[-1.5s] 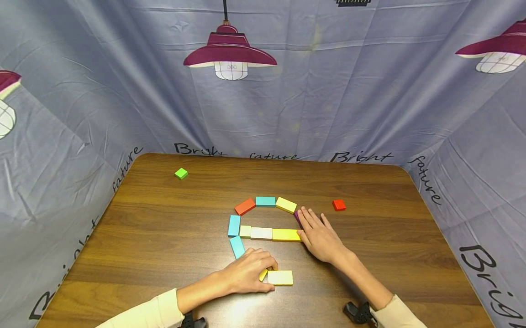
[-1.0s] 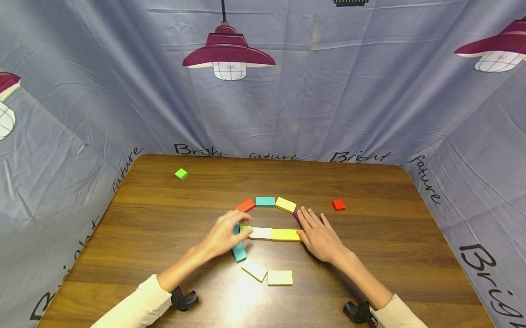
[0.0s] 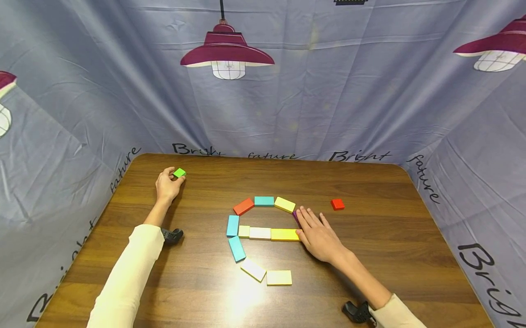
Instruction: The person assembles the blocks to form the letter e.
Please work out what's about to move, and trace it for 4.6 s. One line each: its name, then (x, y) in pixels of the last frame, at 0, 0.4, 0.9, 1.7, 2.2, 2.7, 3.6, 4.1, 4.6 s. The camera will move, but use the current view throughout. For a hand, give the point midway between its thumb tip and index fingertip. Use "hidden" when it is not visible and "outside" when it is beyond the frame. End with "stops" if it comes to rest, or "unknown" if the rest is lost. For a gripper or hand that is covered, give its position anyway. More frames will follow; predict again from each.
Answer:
small green square block: (179, 173) (180, 174) (206, 179) (285, 248) (297, 266) (299, 271) (299, 277) stops
left hand: (181, 173) (182, 175) (210, 180) (289, 250) (300, 269) (302, 274) (301, 280) stops

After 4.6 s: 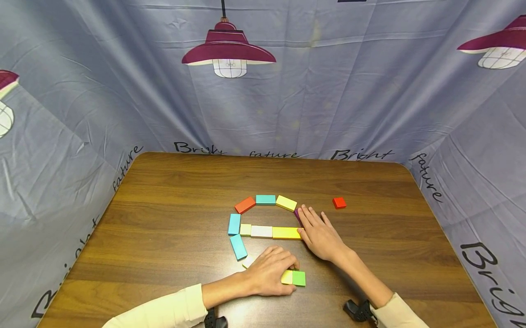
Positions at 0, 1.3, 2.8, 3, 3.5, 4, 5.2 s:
small red square block: (339, 202) (339, 202) (341, 202) (342, 204) (322, 237) (316, 267) (311, 272)
left hand: (300, 280) (251, 236) unknown

